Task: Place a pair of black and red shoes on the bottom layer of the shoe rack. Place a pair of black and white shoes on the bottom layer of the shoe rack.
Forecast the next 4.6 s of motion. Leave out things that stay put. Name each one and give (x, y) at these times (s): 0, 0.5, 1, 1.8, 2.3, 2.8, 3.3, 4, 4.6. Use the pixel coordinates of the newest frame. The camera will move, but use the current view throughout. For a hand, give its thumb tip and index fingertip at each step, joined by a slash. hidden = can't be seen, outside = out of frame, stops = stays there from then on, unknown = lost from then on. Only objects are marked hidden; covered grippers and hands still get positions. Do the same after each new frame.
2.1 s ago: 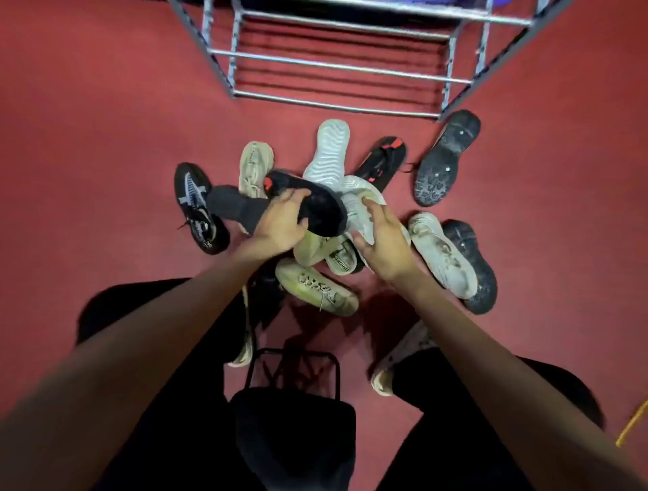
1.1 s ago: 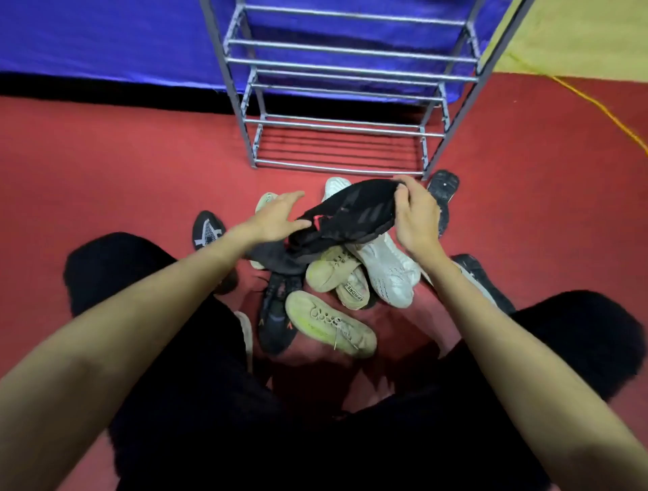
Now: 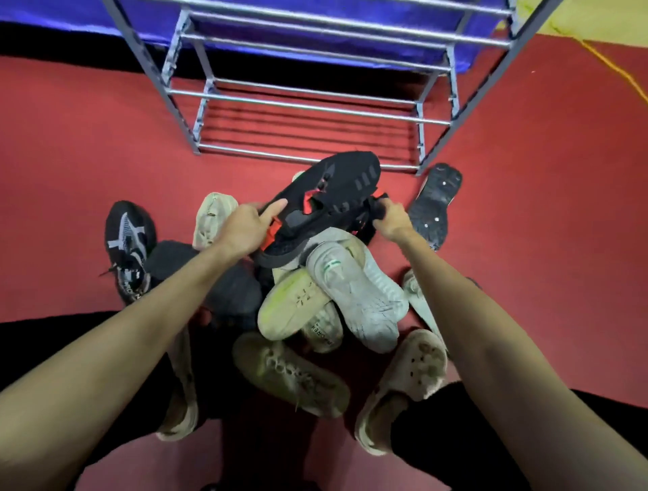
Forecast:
black and red shoe: (319, 206) (317, 204) (294, 200) (239, 169) (221, 147) (222, 107) (222, 115) stops
black and red shoe: (367, 216) (370, 213) (370, 221) (308, 184) (290, 138) (268, 109) (262, 113) (263, 118) (263, 118)
left hand: (283, 200)/(275, 229) (285, 199)/(270, 224) (263, 195)/(254, 226) (207, 164)/(209, 192) (208, 157)/(214, 169) (215, 123)/(218, 132) (210, 130)/(217, 140) (210, 196)/(207, 187) (165, 268)/(175, 246)
right hand: (377, 222)/(378, 207) (367, 205)/(386, 190) (366, 217)/(393, 198) (329, 194)/(324, 196) (292, 165)/(290, 160) (259, 135)/(272, 139) (254, 139)/(270, 143) (247, 190)/(256, 184) (231, 323)/(224, 257)

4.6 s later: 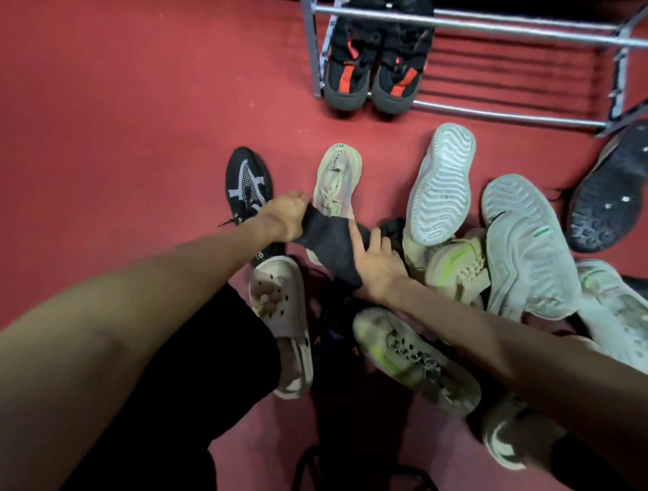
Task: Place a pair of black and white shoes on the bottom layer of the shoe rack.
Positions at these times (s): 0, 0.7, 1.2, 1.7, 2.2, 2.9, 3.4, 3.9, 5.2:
black and white sneaker: (329, 243) (382, 185) (375, 155) (350, 183) (369, 189) outside (607, 117) (597, 63) (602, 73)
black and white sneaker: (250, 197) (250, 197) (250, 197) (249, 198) (259, 194) (580, 158) (548, 98) (536, 61) (549, 68)
white sneaker with green stripe: (526, 268) (526, 268) (526, 268) (526, 268) (526, 268) (526, 268) (526, 268) (526, 268) (509, 286)
left hand: (295, 226)/(302, 203) (364, 211)/(358, 201) (364, 151)/(368, 179) (275, 227)/(234, 239) (290, 194)/(251, 225) (563, 208)/(534, 205) (551, 134)/(522, 130) (537, 84)/(501, 87) (469, 226)/(482, 228)
right hand: (357, 293)/(355, 220) (437, 157)/(432, 179) (391, 201)/(388, 186) (367, 208)/(362, 202) (386, 210)/(379, 201) outside (624, 125)/(602, 129) (607, 81)/(592, 85) (496, 256)/(497, 211)

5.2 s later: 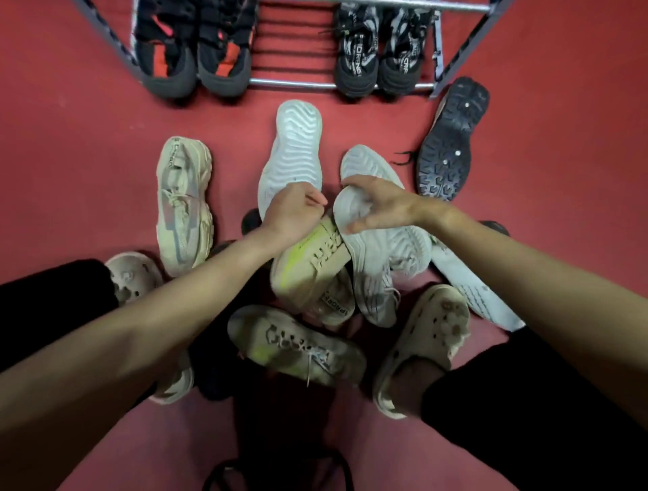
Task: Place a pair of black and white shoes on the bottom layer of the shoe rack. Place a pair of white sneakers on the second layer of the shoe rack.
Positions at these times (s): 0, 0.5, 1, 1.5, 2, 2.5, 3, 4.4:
white sneaker with green stripe: (367, 255) (418, 261) (406, 167) (373, 178) (395, 194) (357, 163) (236, 167) outside
white sneaker with green stripe: (476, 283) (476, 283) (476, 283) (476, 283) (465, 267) (494, 222) (361, 190) outside
left hand: (312, 205)/(328, 205) (349, 237)/(360, 240) (379, 201)/(386, 231) (385, 223)/(367, 196) (377, 237)/(371, 194) (340, 201)/(338, 165) (227, 210)/(224, 165) (66, 56)/(85, 10)
right hand: (342, 230)/(342, 185) (423, 215)/(457, 216) (479, 206)/(458, 204) (410, 234)/(384, 280) (460, 248)/(462, 231) (502, 203)/(508, 195) (372, 201)/(366, 197) (298, 67)/(349, 98)

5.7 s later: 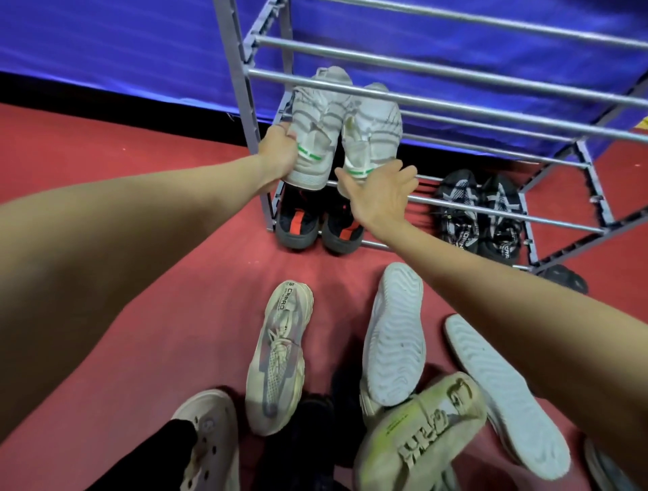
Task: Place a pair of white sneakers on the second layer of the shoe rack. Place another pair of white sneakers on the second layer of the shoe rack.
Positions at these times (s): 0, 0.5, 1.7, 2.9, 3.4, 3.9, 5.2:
white sneaker with green stripe: (318, 129) (312, 146) stops
white sneaker with green stripe: (371, 137) (362, 152) stops
white sneaker with black lettering: (395, 334) (395, 334) (457, 353) (462, 408) (449, 435) (474, 456) (463, 417)
white sneaker with black lettering: (508, 397) (508, 397) (508, 397) (509, 391) (500, 387) (549, 377) (406, 401)
left hand: (291, 135)/(301, 135) (289, 210)/(283, 196) (470, 313)/(461, 325) (443, 408)/(434, 402) (411, 438)/(409, 453) (440, 400)/(441, 415) (390, 407)/(400, 410)
right hand: (339, 165)/(387, 168) (361, 250)/(387, 217) (465, 382)/(479, 322) (522, 427)/(533, 401) (511, 435)/(539, 410) (631, 422)/(569, 395) (429, 439)/(485, 420)

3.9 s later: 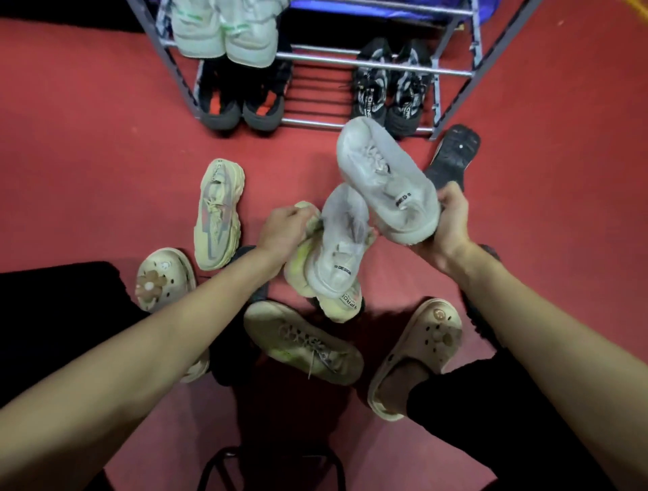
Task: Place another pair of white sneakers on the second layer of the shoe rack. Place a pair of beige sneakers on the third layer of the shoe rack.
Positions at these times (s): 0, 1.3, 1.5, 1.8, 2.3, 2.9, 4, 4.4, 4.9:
white sneaker with black lettering: (338, 241) (343, 228) (383, 199) (454, 95) (457, 30) (451, 10) (450, 31) stops
white sneaker with black lettering: (388, 180) (279, 205) (312, 169) (365, 89) (386, 20) (393, 8) (395, 25) stops
beige sneaker with lime streak: (304, 265) (304, 265) (304, 265) (304, 265) (304, 265) (304, 265) (304, 265) (325, 256) (327, 254)
left hand: (312, 206)/(317, 219) (274, 212)/(277, 210) (307, 174)/(314, 187) (345, 99)/(354, 112) (373, 52)/(383, 51) (378, 43)/(382, 33) (348, 113)/(352, 109) (292, 242)/(293, 247) (298, 264)/(301, 252)
right hand: (427, 194)/(401, 190) (316, 242)/(369, 237) (364, 196)/(389, 208) (437, 125)/(476, 116) (440, 49)/(475, 51) (422, 40)/(461, 40) (399, 133)/(426, 102) (352, 259)/(341, 231) (353, 268)/(348, 227)

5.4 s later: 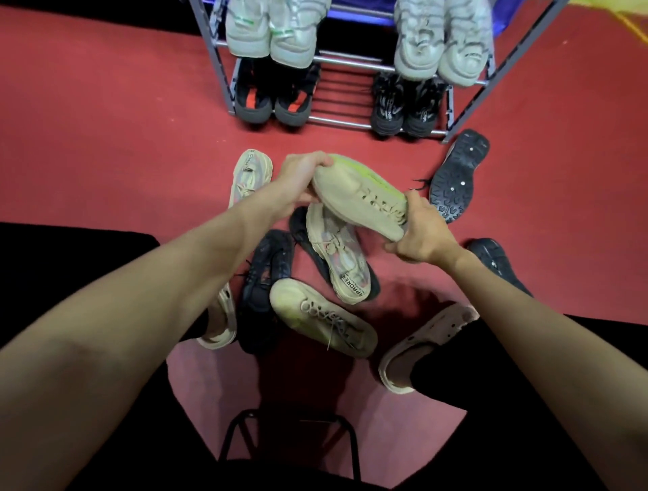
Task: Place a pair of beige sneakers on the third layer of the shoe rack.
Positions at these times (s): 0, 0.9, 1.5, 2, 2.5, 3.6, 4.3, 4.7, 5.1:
beige sneaker with lime streak: (361, 197) (371, 234) (370, 228) (453, 154) (452, 167) outside outside outside outside
beige sneaker with lime streak: (323, 318) (324, 317) (320, 268) (313, 192) (329, 174) outside outside outside outside
left hand: (333, 164)/(331, 170) (335, 295)/(319, 312) unknown
right hand: (379, 249)/(399, 209) (371, 268)/(396, 241) (368, 259)/(399, 231) (485, 126)/(437, 176) (447, 183)/(446, 194) outside outside outside outside

